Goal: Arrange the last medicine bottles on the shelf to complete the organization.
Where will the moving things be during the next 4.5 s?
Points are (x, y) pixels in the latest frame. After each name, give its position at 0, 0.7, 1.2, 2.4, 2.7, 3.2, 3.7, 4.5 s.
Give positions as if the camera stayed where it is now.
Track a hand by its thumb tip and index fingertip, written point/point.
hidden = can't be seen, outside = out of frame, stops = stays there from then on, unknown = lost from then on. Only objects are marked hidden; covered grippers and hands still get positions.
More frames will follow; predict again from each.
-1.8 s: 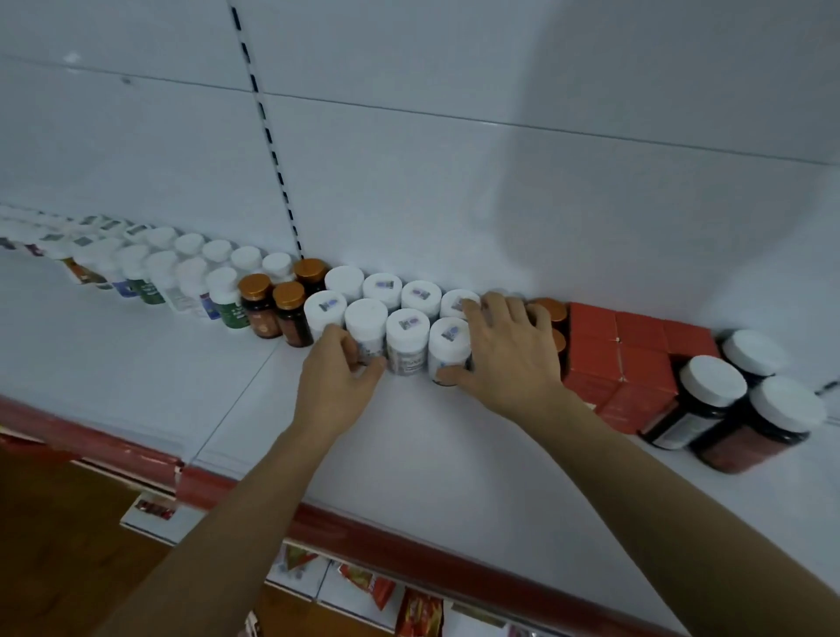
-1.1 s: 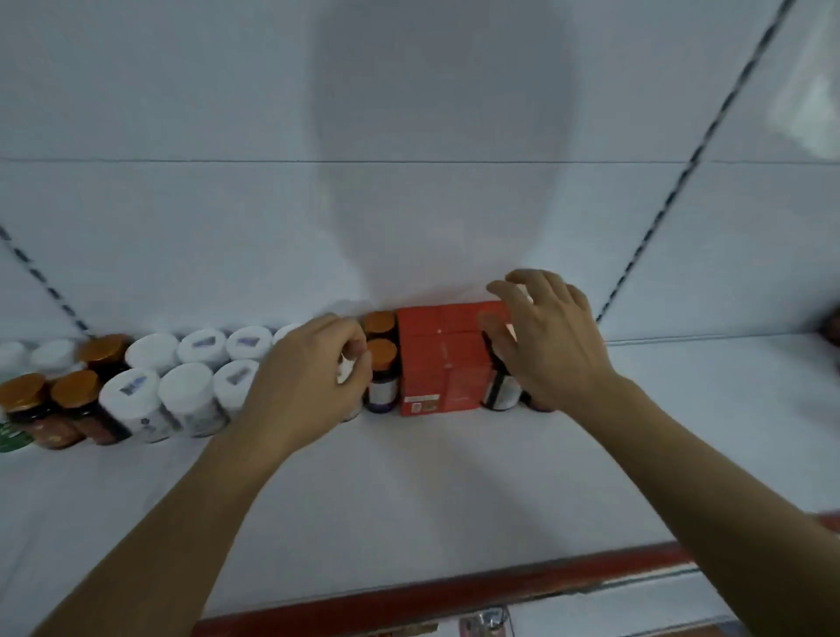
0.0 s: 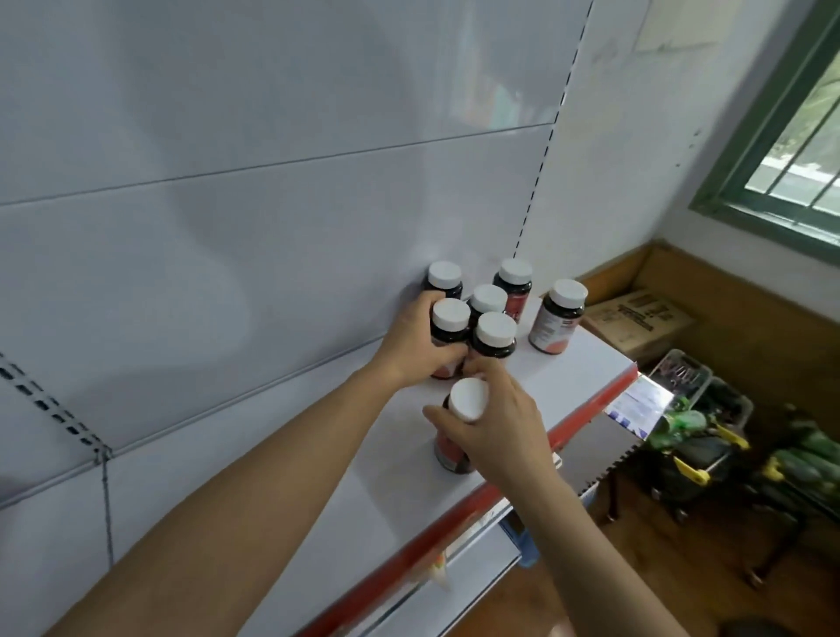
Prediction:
dark medicine bottle with white cap and red label: (449, 336) outside outside outside (0, 537) outside stops
dark medicine bottle with white cap and red label: (462, 424) (134, 436) outside stops
dark medicine bottle with white cap and red label: (486, 303) (486, 303) (486, 303) (486, 303) (486, 303) (486, 303) (486, 303) (455, 332)
dark medicine bottle with white cap and red label: (492, 343) (492, 343) (492, 343) (492, 343) (492, 343) (492, 343) (492, 343) (507, 371)
left hand: (464, 350)/(445, 301) (7, 609)/outside outside outside outside outside (281, 377)/(279, 342) (455, 331)/(455, 302)
right hand: (424, 409)/(461, 375) (101, 487)/(110, 406) outside outside outside outside/(44, 458) (442, 339)/(442, 310) (493, 368)/(531, 330)

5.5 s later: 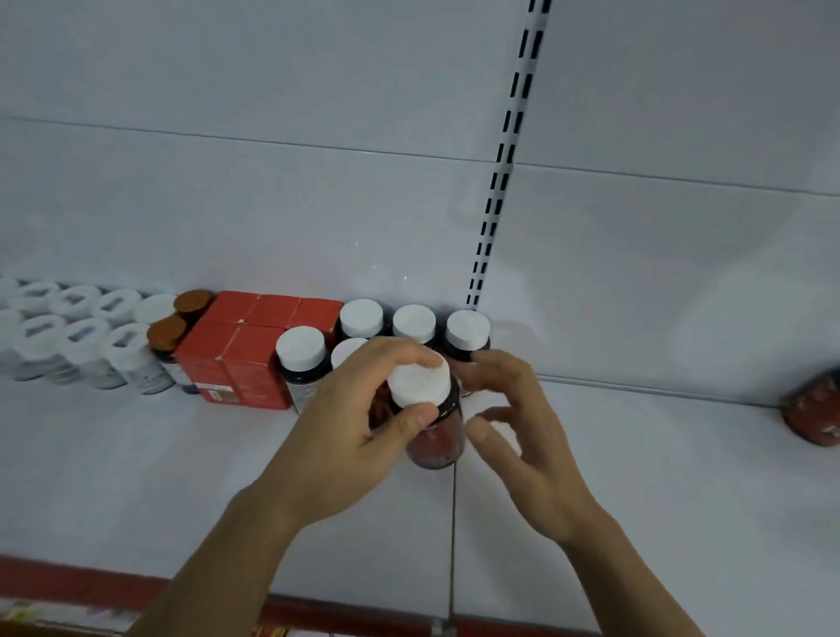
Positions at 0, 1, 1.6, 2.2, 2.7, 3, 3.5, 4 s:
dark medicine bottle with white cap and red label: (427, 412) (468, 394) stops
dark medicine bottle with white cap and red label: (815, 410) (815, 410) (815, 410) (818, 392) (605, 434) (504, 464) (558, 422) (518, 401)
dark medicine bottle with white cap and red label: outside outside outside outside (696, 385) (518, 362) (513, 345) (513, 345)
left hand: (430, 405)/(438, 365) (438, 365)/(437, 361) (735, 415)/(721, 401) outside (704, 473)/(631, 404) (563, 498)/(511, 436) (610, 490)/(573, 373) (476, 352)/(482, 320)
right hand: (464, 416)/(472, 360) (452, 441)/(500, 374) outside outside (710, 403)/(734, 337) (525, 380)/(537, 335) (535, 466)/(554, 388) (509, 433)/(541, 365)

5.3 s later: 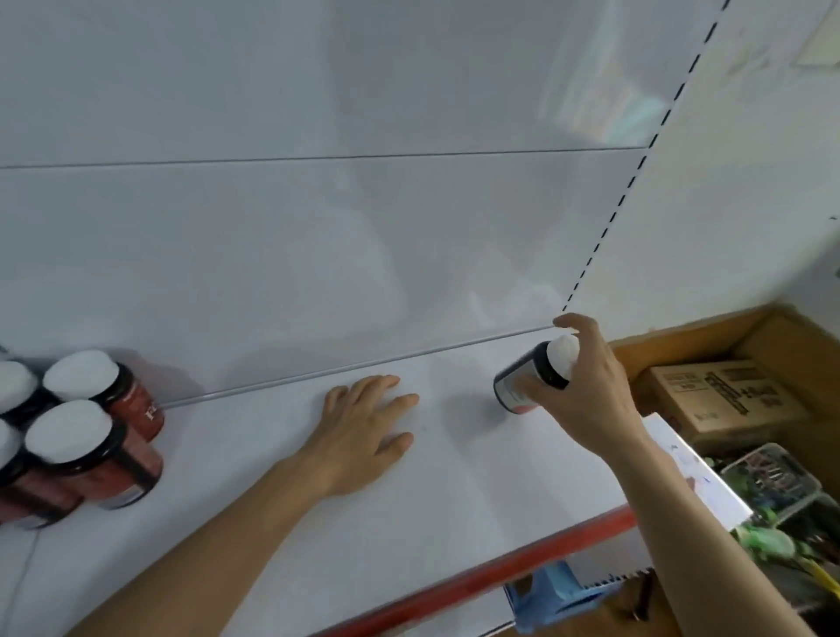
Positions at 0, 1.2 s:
dark medicine bottle with white cap and pale label: (537, 374) (199, 381)
left hand: (405, 433)/(413, 398) (65, 573)/(99, 556)
right hand: (524, 384)/(554, 324) (210, 440)/(223, 414)

